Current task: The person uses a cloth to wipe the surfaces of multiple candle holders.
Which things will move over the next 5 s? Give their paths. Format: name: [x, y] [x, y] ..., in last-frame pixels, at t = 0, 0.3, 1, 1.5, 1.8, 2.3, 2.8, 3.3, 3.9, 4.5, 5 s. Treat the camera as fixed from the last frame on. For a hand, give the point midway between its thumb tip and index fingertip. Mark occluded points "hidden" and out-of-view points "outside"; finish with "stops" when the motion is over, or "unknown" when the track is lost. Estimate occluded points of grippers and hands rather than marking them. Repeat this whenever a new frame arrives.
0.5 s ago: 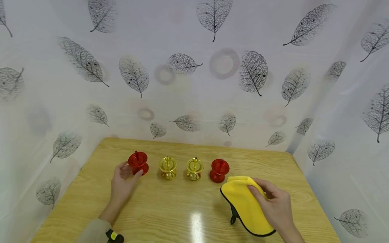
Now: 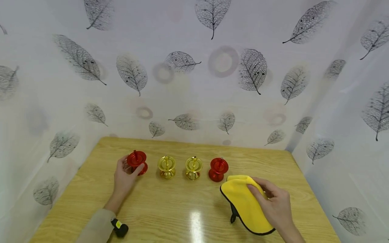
red candle holder: [137, 163] [138, 163] [136, 166] [139, 168] [144, 168] [161, 173] [181, 184] [196, 191] [200, 195] stops
yellow cloth with black trim: [247, 204] [247, 203] [247, 204] [246, 204] [246, 204] [244, 204] [236, 203] [229, 204] [228, 210] [228, 211] [219, 203]
left hand: [135, 160] [136, 159] [135, 163] [139, 166] [145, 167] [164, 173] [186, 183] [201, 192] [206, 196] [209, 199] [207, 199]
right hand: [249, 183] [249, 183] [248, 183] [248, 183] [248, 183] [246, 183] [237, 182] [227, 183] [219, 186] [212, 196] [206, 201]

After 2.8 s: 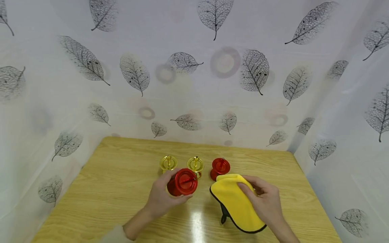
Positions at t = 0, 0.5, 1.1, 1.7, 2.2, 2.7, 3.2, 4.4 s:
red candle holder: [183, 183] [198, 190] [202, 194] stops
yellow cloth with black trim: [238, 202] [231, 204] [230, 210] [230, 211] [221, 202] [227, 210] [224, 208] [225, 208]
left hand: [187, 183] [202, 191] [208, 196] [211, 199] [209, 199] [208, 197] [211, 197] [207, 197]
right hand: [239, 182] [229, 182] [220, 185] [213, 195] [208, 200] [216, 199] [210, 195] [217, 203]

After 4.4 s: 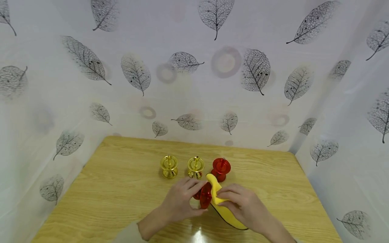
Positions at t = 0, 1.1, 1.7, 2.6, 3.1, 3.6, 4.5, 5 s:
yellow cloth with black trim: [225, 208] [226, 214] [219, 189] [226, 213] [231, 214] [226, 214] [232, 209] [227, 205]
left hand: [207, 197] [213, 197] [211, 198] [209, 194] [209, 194] [210, 195] [210, 190] [211, 189]
right hand: [216, 203] [214, 187] [207, 201] [215, 191] [222, 191] [216, 191] [233, 190] [226, 193]

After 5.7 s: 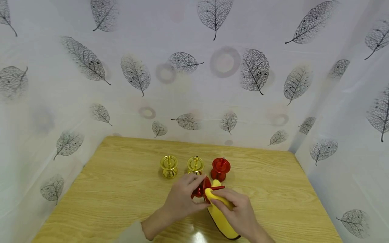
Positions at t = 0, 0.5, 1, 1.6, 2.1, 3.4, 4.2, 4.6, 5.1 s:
red candle holder: [202, 190] [203, 192] [202, 190] [203, 190] [201, 192] [202, 195] [207, 200] [205, 201] [205, 202]
yellow cloth with black trim: [222, 212] [221, 217] [226, 212] [219, 213] [217, 195] [216, 193] [233, 211] [217, 197] [219, 200]
left hand: [209, 192] [209, 193] [207, 190] [209, 191] [210, 193] [211, 199] [214, 203] stops
right hand: [210, 199] [210, 200] [226, 194] [212, 198] [215, 200] [217, 203] [227, 196] [212, 206] [218, 209]

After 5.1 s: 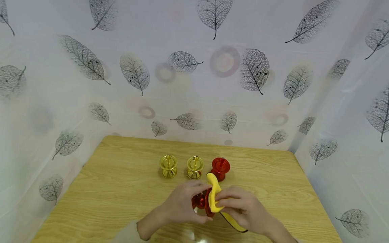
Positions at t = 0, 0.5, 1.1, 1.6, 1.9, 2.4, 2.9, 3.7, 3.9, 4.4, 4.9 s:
red candle holder: [204, 202] [204, 200] [203, 201] [205, 198] [203, 197] [202, 193] [201, 191] [201, 192] [201, 192] [201, 195] [201, 189]
yellow cloth with black trim: [219, 200] [230, 210] [221, 205] [229, 215] [233, 215] [230, 208] [223, 209] [222, 213] [223, 212] [226, 210] [221, 212]
left hand: [213, 204] [211, 204] [213, 203] [212, 201] [209, 198] [209, 194] [210, 193] [208, 193] [209, 194] [207, 188] [206, 179]
right hand: [218, 209] [227, 208] [211, 203] [217, 200] [226, 199] [229, 192] [221, 194] [209, 202] [213, 202] [226, 189] [220, 192]

